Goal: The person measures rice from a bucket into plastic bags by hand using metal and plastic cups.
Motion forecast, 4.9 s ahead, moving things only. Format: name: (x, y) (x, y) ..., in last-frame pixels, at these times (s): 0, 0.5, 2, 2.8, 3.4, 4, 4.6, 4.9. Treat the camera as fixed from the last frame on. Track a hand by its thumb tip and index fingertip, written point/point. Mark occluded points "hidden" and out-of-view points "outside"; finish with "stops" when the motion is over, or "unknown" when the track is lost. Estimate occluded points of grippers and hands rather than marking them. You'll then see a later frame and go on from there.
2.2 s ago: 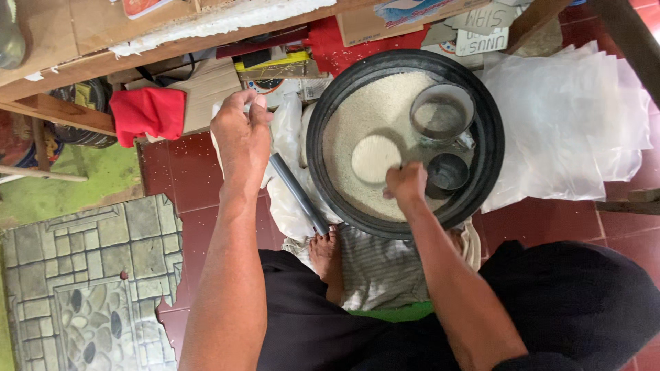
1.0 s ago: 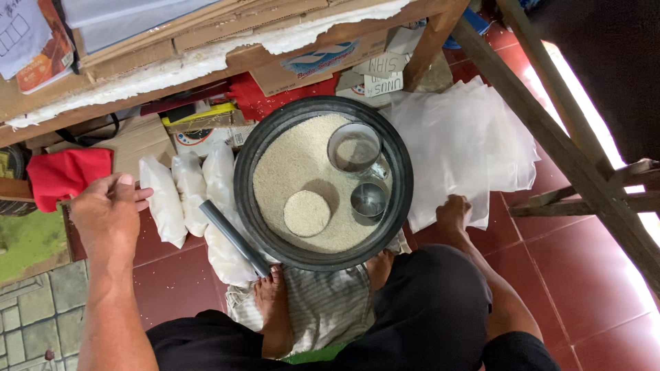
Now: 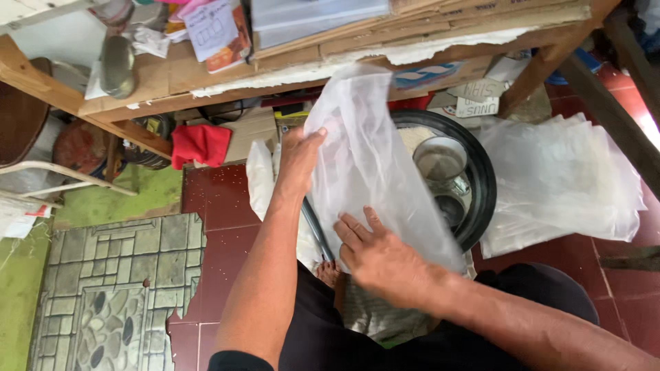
metal measuring cup with handle: (385, 207) (385, 207) (385, 207) (385, 207) (385, 207) (381, 216) (403, 224) (402, 236)
clear plastic bag: (371, 175) (346, 187) (381, 159) (374, 151) (380, 134) (399, 156) (401, 163) (403, 172)
left hand: (325, 131)/(324, 136) (336, 162)/(344, 136) (332, 203)/(317, 164) (336, 183)/(334, 173) (350, 190)/(349, 193) (364, 220)/(362, 214) (382, 232)/(371, 225) (385, 235)/(369, 228)
right hand: (361, 257)/(350, 251) (410, 140)/(416, 111) (448, 174)/(432, 167) (414, 157)/(422, 147) (403, 184)/(393, 177) (400, 206)/(405, 207) (427, 209)/(422, 210) (429, 223)/(423, 217)

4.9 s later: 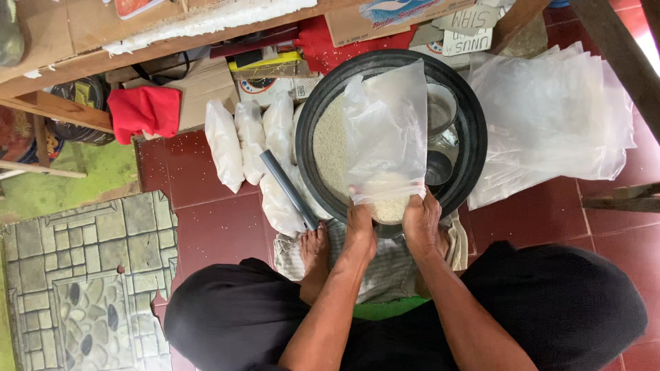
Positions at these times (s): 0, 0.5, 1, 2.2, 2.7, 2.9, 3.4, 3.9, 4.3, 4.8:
metal measuring cup with handle: (389, 203) (385, 201) (415, 211) (405, 178) (403, 173) (425, 158) (404, 135) (414, 125) (419, 114) (428, 112)
clear plastic bag: (387, 132) (391, 131) (384, 157) (363, 145) (364, 144) (370, 142) (353, 136) (359, 138) (362, 134) (366, 143)
left hand: (371, 201)/(353, 194) (362, 187)/(351, 181) (379, 192)/(390, 192) (362, 171)/(380, 169) (355, 163)/(375, 164) (372, 164)/(395, 166) (349, 158)/(377, 176) (337, 121)/(341, 134) (336, 121)/(338, 123) (321, 140)/(347, 120)
right hand: (418, 190)/(411, 181) (416, 191)/(417, 178) (416, 156)/(424, 157) (387, 138)/(401, 143) (375, 151)/(405, 133) (398, 132)/(421, 126) (374, 121)/(402, 97) (392, 104)/(416, 82) (408, 93)/(433, 66) (404, 95)/(426, 62)

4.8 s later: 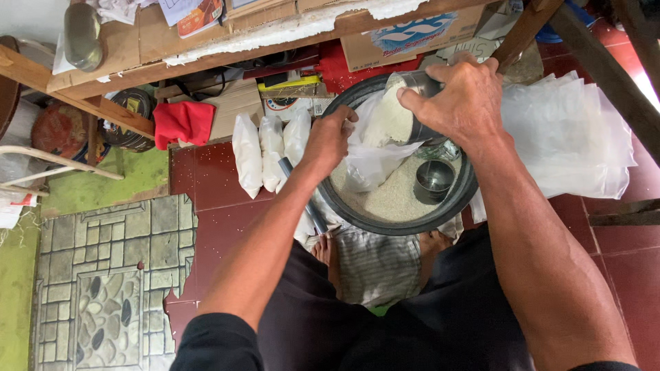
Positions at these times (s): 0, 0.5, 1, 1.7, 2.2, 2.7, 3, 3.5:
metal measuring cup with handle: (423, 107) (421, 94) (417, 87) (426, 80) (418, 71) (412, 65) stops
left hand: (334, 140)/(357, 124) (335, 141)/(351, 121) (332, 139)/(351, 118) (326, 137)/(347, 115) (332, 133)/(353, 107) stops
right hand: (404, 95)/(423, 71) (401, 88)/(424, 61) (398, 85)/(424, 55) (405, 84)/(430, 53) (395, 80)/(422, 50) (391, 76)/(418, 43) (399, 75)/(424, 45) (395, 78)/(418, 36)

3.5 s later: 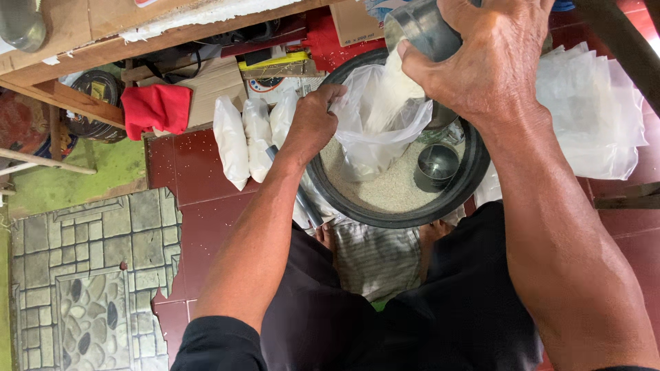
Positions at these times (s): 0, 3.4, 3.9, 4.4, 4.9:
metal measuring cup with handle: (427, 33) (390, 39) (398, 44) (421, 46) (385, 184)
left hand: (324, 118)/(347, 89) (319, 117)/(341, 87) (319, 116)/(342, 88) (341, 114)/(347, 86) (334, 98)/(358, 76)
right hand: (403, 52)/outside (378, 48)/(402, 22) (386, 72)/(414, 29) (408, 57)/(434, 27) (391, 171)/(404, 166)

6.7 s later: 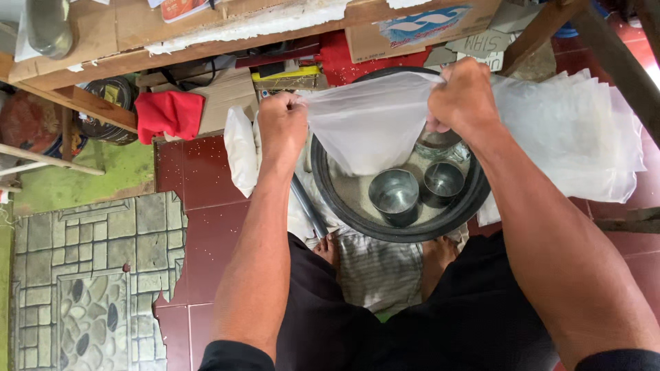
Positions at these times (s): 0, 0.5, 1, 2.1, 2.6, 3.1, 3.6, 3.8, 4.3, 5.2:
clear plastic bag: (366, 124) (372, 125) (395, 111) (439, 149) (427, 140) (411, 133) (410, 118) (419, 125) (409, 147) (407, 173)
left hand: (299, 108)/(311, 111) (319, 124)/(324, 131) (301, 89)/(310, 75) (393, 174)/(379, 126) (387, 162)/(386, 148) (395, 158)/(390, 157) (368, 148)/(372, 155) (383, 146)/(387, 155) (363, 158)/(368, 168) (354, 173)/(354, 177)
right hand: (442, 95)/(433, 112) (421, 100)/(434, 94) (498, 72)/(501, 126) (551, 119)/(580, 176) (527, 180)/(519, 150) (439, 161)/(435, 132) (438, 160)/(448, 164) (453, 165)/(455, 170) (450, 168)/(457, 176) (409, 205)/(402, 193)

